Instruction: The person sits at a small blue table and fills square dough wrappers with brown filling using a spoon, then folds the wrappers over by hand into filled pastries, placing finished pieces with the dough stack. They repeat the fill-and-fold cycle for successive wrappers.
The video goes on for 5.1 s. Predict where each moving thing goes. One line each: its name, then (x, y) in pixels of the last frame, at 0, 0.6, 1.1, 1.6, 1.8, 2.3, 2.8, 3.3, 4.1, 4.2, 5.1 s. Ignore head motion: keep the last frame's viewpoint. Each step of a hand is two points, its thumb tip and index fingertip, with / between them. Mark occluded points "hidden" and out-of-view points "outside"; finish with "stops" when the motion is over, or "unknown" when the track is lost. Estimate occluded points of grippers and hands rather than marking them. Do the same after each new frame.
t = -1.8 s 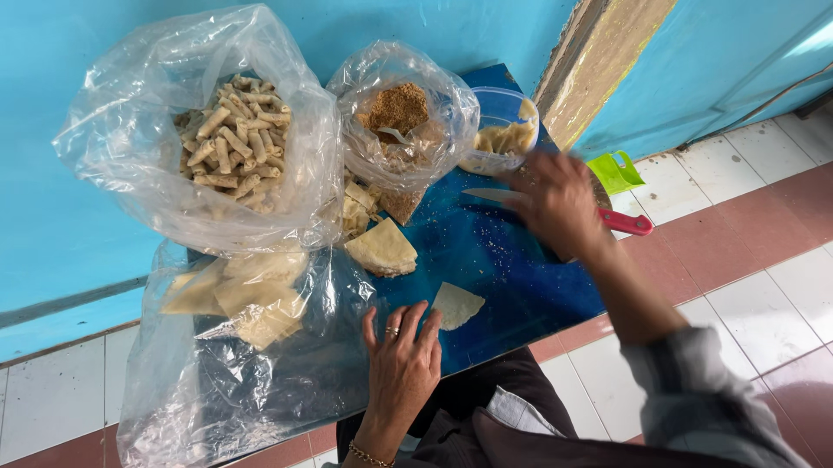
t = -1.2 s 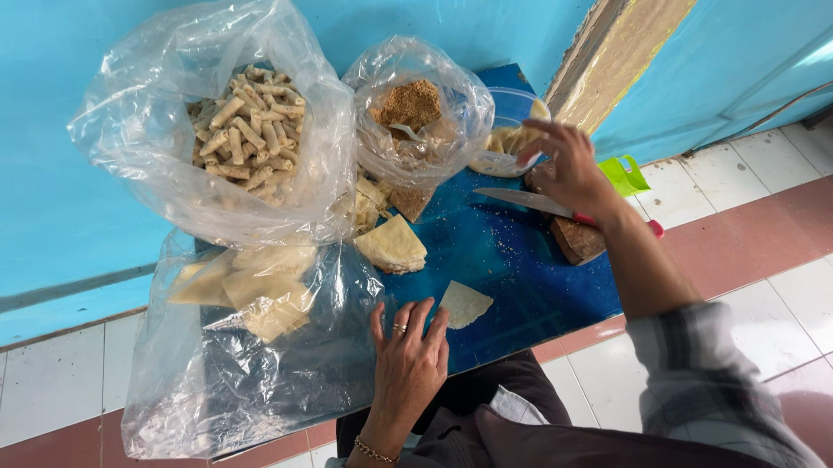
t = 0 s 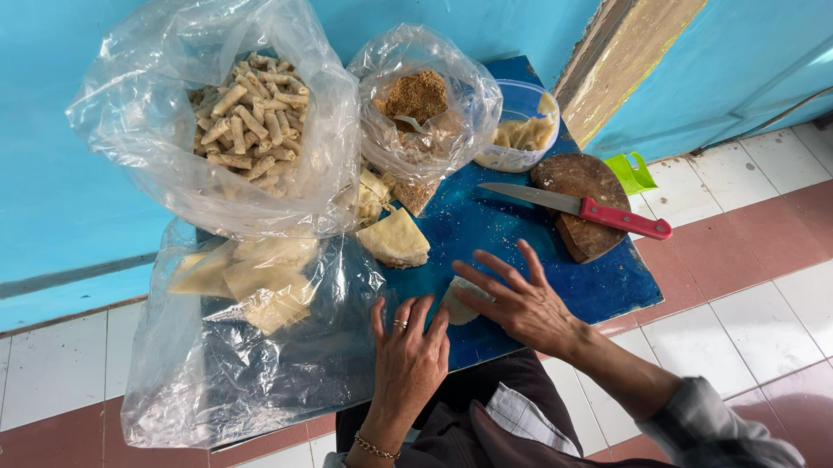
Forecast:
small pale plastic spoon: (409, 122) (409, 122) (409, 122) (409, 122) (409, 123) (403, 114) (397, 105) (426, 110) (465, 286) (469, 292) (478, 276)
left hand: (443, 333)/(444, 308) (444, 332)/(443, 310) (447, 336)/(445, 316) (448, 335)/(446, 315) (449, 335)/(448, 312) (452, 334)/(449, 313) (446, 334)/(445, 313) (436, 327)/(437, 310) (442, 310)/(435, 276) (441, 310)/(434, 279) (451, 315)/(446, 299)
right hand: (492, 308)/(455, 294) (523, 236)/(489, 228) (526, 305)/(487, 293) (499, 209)/(487, 195) (431, 144)/(423, 126) (425, 116)/(418, 115) (419, 99)/(409, 90) (464, 114)/(456, 105) (510, 292)/(499, 285) (511, 301)/(501, 296) (530, 289)/(520, 287)

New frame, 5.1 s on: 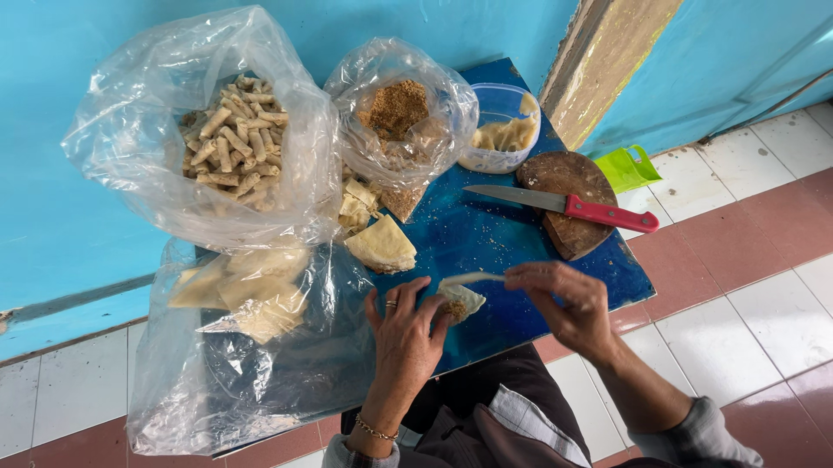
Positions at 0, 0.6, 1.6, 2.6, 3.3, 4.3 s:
small pale plastic spoon: (470, 278) (395, 132) stops
left hand: (449, 318)/(444, 302) (439, 328)/(429, 320) (445, 321)/(439, 304) (449, 330)/(447, 317) (444, 310)/(440, 306) (443, 304)/(438, 302)
right hand: (524, 288)/(513, 286) (447, 209)/(446, 197) (468, 311)/(473, 298) (469, 313)/(470, 298) (456, 310)/(455, 300) (454, 317)/(453, 301)

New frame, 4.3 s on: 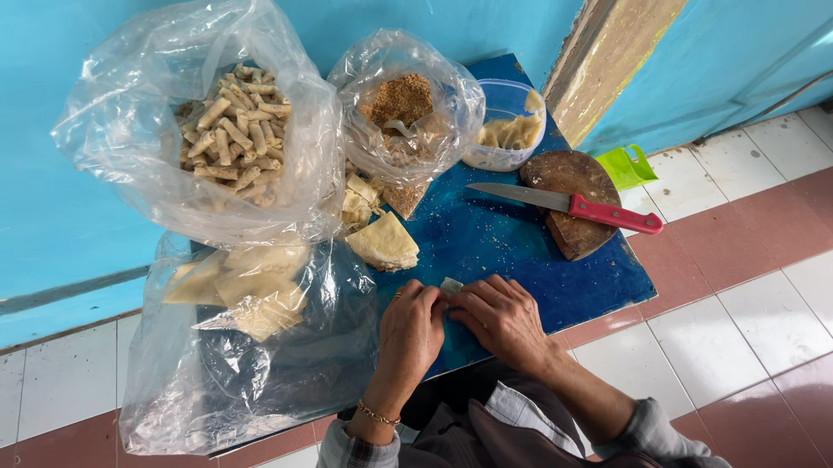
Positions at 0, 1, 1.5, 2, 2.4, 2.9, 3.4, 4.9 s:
pale dough wrapper: (450, 291) (448, 288) (449, 286) (446, 257) (446, 247) hidden hidden hidden
pale dough wrapper: hidden hidden hidden hidden hidden hidden (389, 235) (451, 296)
left hand: (442, 301)/(437, 300) (444, 302)/(442, 293) (444, 296)/(442, 285) (412, 280)/(422, 262) (412, 274)/(423, 262) (414, 275)/(424, 263) (372, 281)/(373, 268) (429, 312)/(430, 293)
right hand: (454, 315)/(453, 299) (458, 299)/(454, 289) (469, 299)/(453, 275) (432, 299)/(446, 228) (451, 258)/(450, 239) (300, 119)/(288, 93) (404, 253)/(404, 242) (479, 322)/(456, 308)

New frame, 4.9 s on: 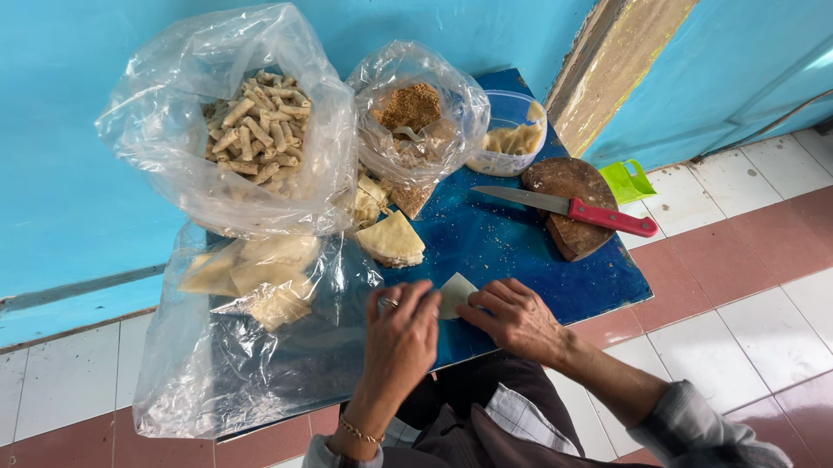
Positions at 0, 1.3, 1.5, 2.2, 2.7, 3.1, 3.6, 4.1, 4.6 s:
small pale plastic spoon: (405, 131) (405, 131) (405, 131) (405, 131) (405, 131) (405, 131) (405, 131) (412, 133) (422, 120)
pale dough wrapper: (454, 296) (462, 306) (462, 305) (464, 305) stops
left hand: (432, 311)/(434, 293) (451, 341)/(450, 326) (452, 340)/(449, 326) (455, 342)/(451, 328) (462, 340)/(459, 330) stops
right hand: (480, 323)/(459, 308) (493, 183)/(506, 157) (497, 185)/(515, 158) (502, 290)/(466, 281) (498, 290)/(460, 281) (525, 258)/(490, 246) (521, 182)/(522, 161) (438, 140)/(425, 130) (445, 115)/(438, 110)

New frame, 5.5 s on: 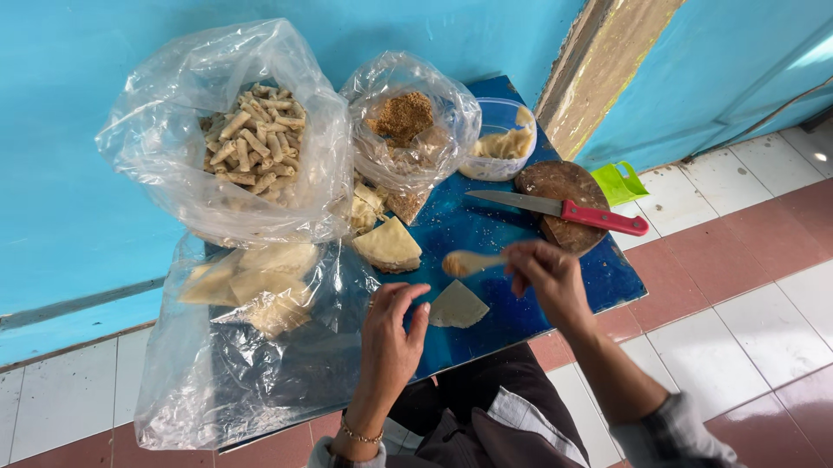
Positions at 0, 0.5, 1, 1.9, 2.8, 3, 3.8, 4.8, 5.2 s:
small pale plastic spoon: (475, 263) (474, 300) (478, 294) (421, 128) (391, 141) stops
left hand: (428, 306)/(425, 287) (453, 304)/(436, 272) (426, 322)/(418, 307) (439, 325)/(428, 320) (438, 322)/(433, 319) (445, 322)/(442, 307) (447, 326)/(444, 319) (443, 307)/(441, 304) (443, 314)/(445, 306)
right hand: (517, 254)/(506, 252) (511, 308)/(500, 298) (520, 289)/(510, 285) (443, 130)/(422, 127) (479, 319)/(486, 312) (470, 321)/(475, 309) (457, 320)/(457, 312) (455, 316)/(453, 308) (458, 307)/(460, 305)

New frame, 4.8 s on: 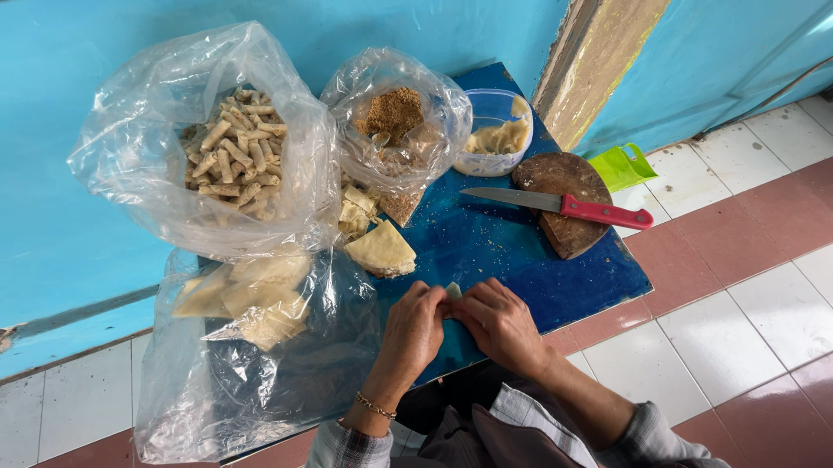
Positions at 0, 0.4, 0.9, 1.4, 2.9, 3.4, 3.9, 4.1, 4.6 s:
pale dough wrapper: (452, 296) (452, 297) (450, 296) (453, 290) (447, 296) (450, 257) hidden hidden hidden
left hand: (444, 305)/(442, 303) (444, 312)/(446, 304) (442, 311)/(444, 304) (442, 305)/(443, 294) (438, 298)/(442, 282) (412, 284)/(422, 271) (411, 285)/(416, 271) (397, 285)/(389, 266) (419, 286)/(399, 253)
right hand: (456, 315)/(454, 307) (458, 306)/(461, 304) (457, 305)/(458, 300) (456, 303)/(456, 294) (462, 325)/(454, 291) (452, 282)/(449, 248) (318, 131)/(300, 106) (378, 227)/(378, 216) (399, 237)/(400, 231)

